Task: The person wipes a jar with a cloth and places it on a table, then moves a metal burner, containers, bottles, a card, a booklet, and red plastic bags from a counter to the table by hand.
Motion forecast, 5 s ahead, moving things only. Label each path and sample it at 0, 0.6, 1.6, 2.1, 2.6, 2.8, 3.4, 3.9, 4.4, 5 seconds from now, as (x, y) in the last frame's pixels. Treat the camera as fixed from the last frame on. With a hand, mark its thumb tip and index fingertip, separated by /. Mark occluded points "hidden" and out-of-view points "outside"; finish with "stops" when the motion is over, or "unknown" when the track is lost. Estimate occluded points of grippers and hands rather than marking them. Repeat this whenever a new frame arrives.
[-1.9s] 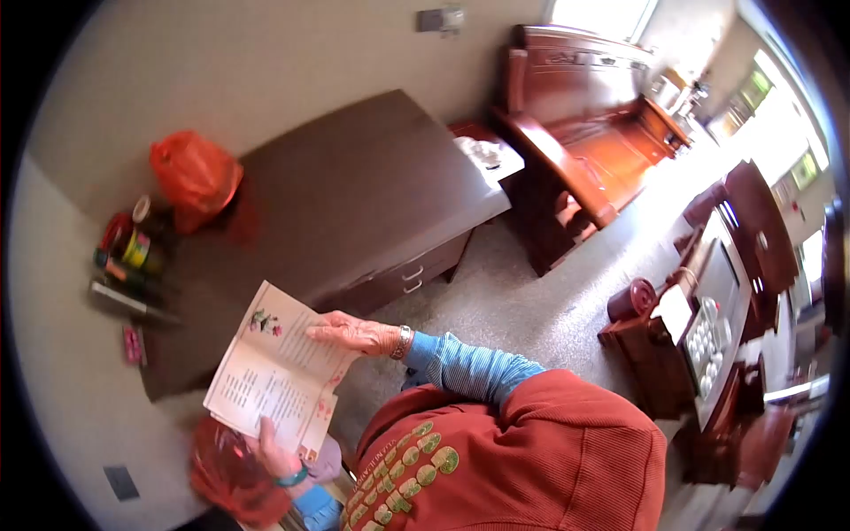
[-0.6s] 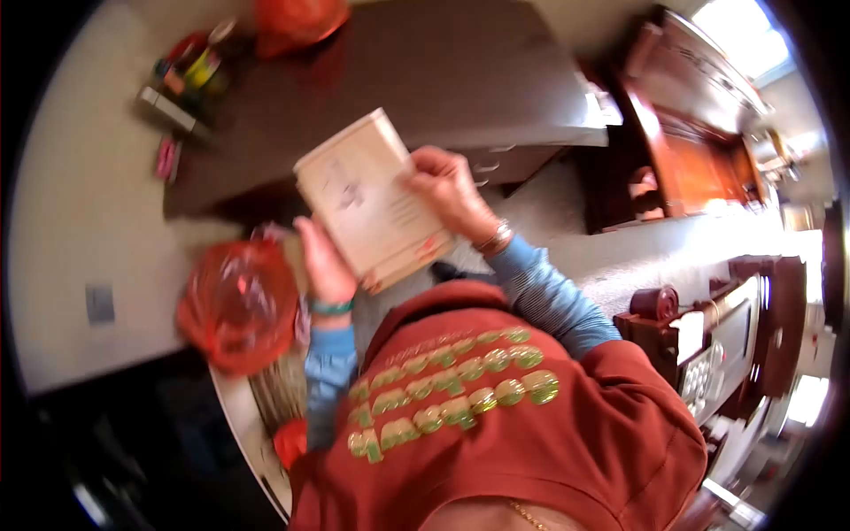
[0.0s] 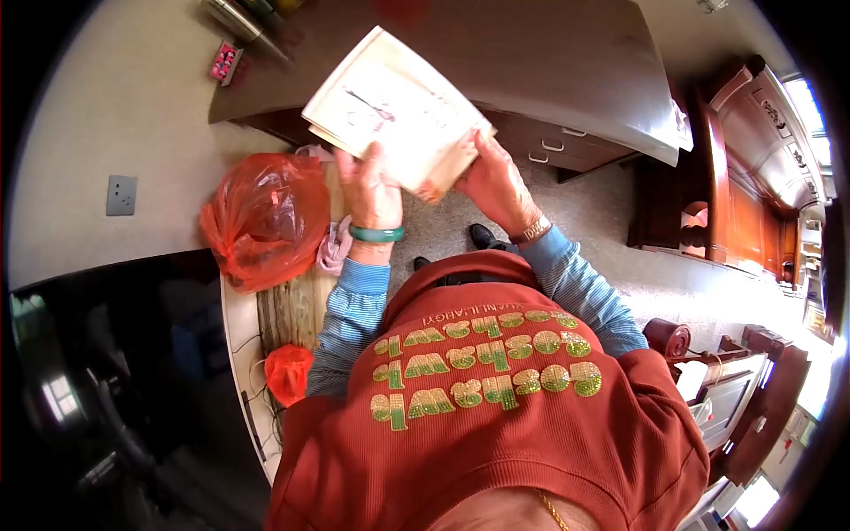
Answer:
cream illustrated booklet: (396, 113) (432, 146) (358, 172) (333, 112) (258, 55) (262, 51) (263, 51) (225, 59) (230, 55) (229, 45)
pink card in clear stand: (224, 61) (224, 61) (224, 61) (224, 61) (224, 61) (224, 61) (223, 61) (187, 65) (214, 60) (225, 54)
left hand: (375, 144)/(355, 118) (353, 129)/(377, 121) (306, 224)/(335, 199) (330, 163)/(343, 147) (261, 75)/(260, 78) (240, 82)/(230, 90) (220, 69)/(215, 75) (187, 75)/(187, 79) (212, 69)/(212, 72) (229, 62)/(230, 67)
right hand: (484, 130)/(452, 129) (485, 123)/(469, 117) (420, 161)/(407, 156) (367, 86)/(358, 88) (299, 39)/(297, 41) (291, 40)/(291, 42) (300, 47)/(299, 52) (243, 77)/(243, 79) (238, 76)/(238, 80) (240, 74)/(237, 57)

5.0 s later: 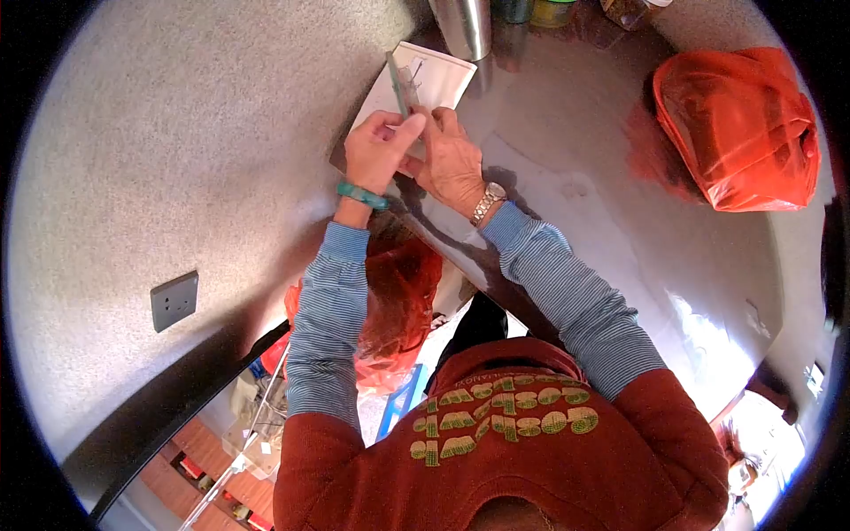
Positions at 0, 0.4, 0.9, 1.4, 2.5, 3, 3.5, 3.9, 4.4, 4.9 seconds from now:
pink card in clear stand: (400, 88) (404, 106) (387, 63) (397, 56) hidden (399, 64) stops
large knotted red plastic bag with burner inside: (390, 312) (390, 312) (390, 312) (390, 312) (390, 312) (390, 312) (390, 312) (376, 296) (374, 302) (377, 305)
left hand: (402, 117)/(399, 124) (382, 88)/(404, 77) (383, 80)/(369, 76) (394, 75)/(376, 68) (477, 389)/(471, 388) (439, 405)/(439, 402) (362, 386)/(373, 377) unknown
right hand: (413, 154)/(420, 109) (428, 148)/(425, 114) (418, 181)/(417, 146) (412, 162)/(424, 141) (533, 328)/(529, 324) (476, 341)/(475, 343) (428, 298)/(423, 299) (437, 262)/(429, 258) (440, 253)/(436, 251) (439, 251)/(436, 249)

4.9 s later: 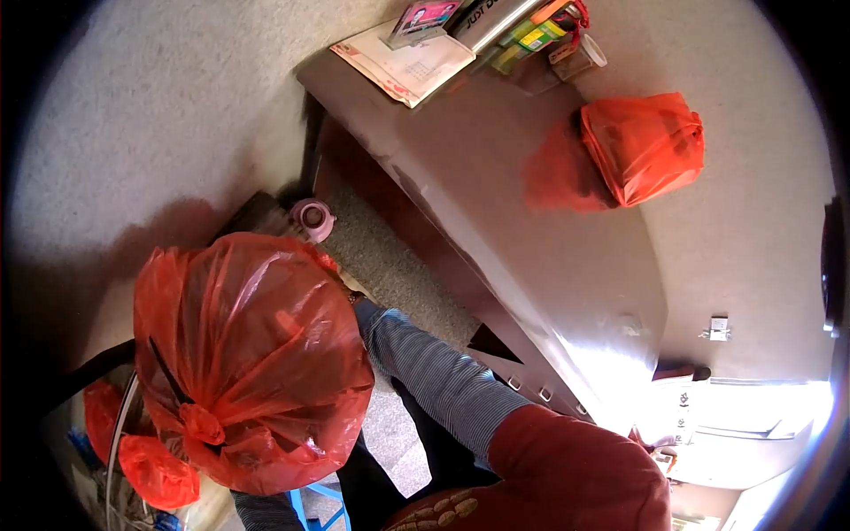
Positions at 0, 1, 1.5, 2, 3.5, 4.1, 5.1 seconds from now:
large knotted red plastic bag with burner inside: (252, 361) (267, 369) (273, 388) (333, 329) (665, 260) (684, 245) (696, 235)
right hand: (341, 278)/(331, 280) (373, 299)/(363, 301) (400, 302)/(388, 302) (536, 291)/(515, 279) (689, 300)/(680, 295) (692, 303)/(685, 297) (664, 285)/(658, 278)

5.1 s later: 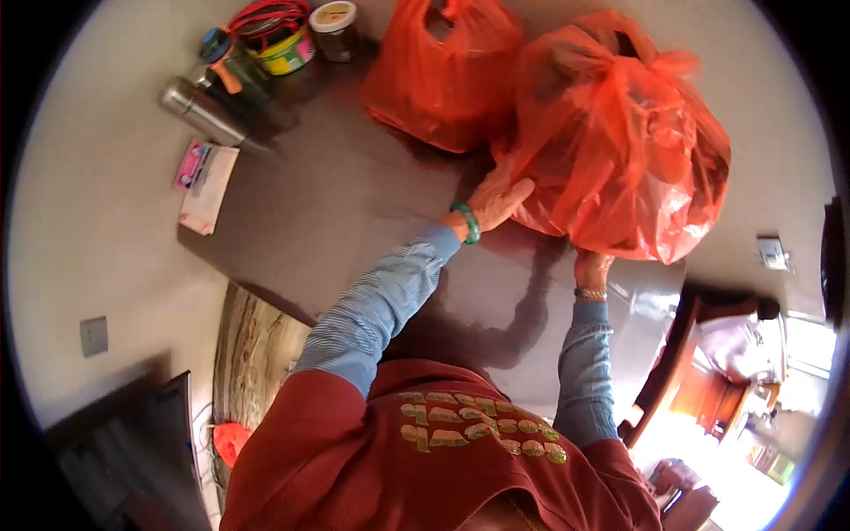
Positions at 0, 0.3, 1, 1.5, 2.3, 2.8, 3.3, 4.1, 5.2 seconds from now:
large knotted red plastic bag with burner inside: (615, 143) (615, 144) (570, 130) stops
green bottle with blue lid and orange strap: (236, 69) (236, 69) (236, 69) (236, 69) (236, 69) (236, 69) (236, 69) (226, 63) (216, 59)
left hand: (529, 184)/(514, 157) (519, 179)/(511, 160) (263, 127)/(254, 121) (345, 59)/(349, 56) (353, 25)/outside (338, 35)/(347, 3) (296, 17)/outside (214, 62)/(217, 40) (197, 64)/(192, 43)
right hand: (605, 232)/(609, 217) (603, 230)/(609, 219) (487, 228)/(483, 224) (486, 120)/(494, 126) (488, 135)/(503, 131) (489, 137)/(502, 134) (484, 144)/(494, 141) (482, 142)/(494, 138) (477, 135)/(491, 133)

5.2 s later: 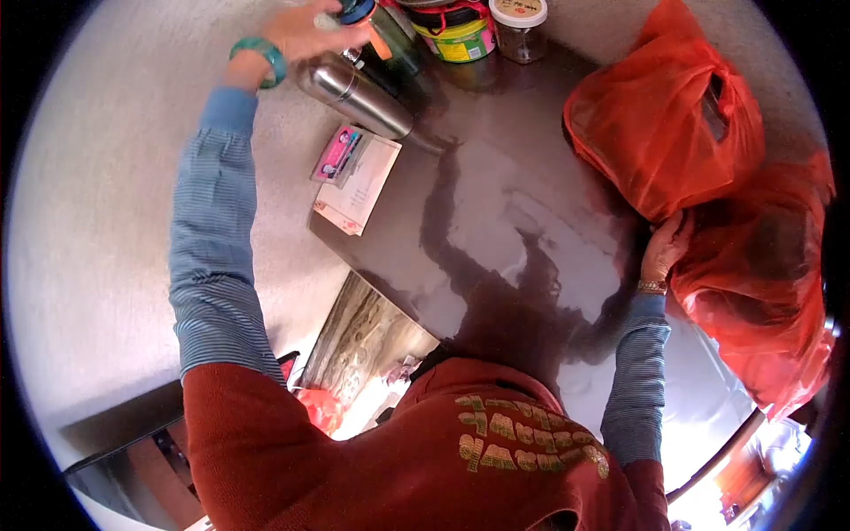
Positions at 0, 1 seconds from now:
left hand: (355, 42)/(338, 9) (320, 66)/(297, 29)

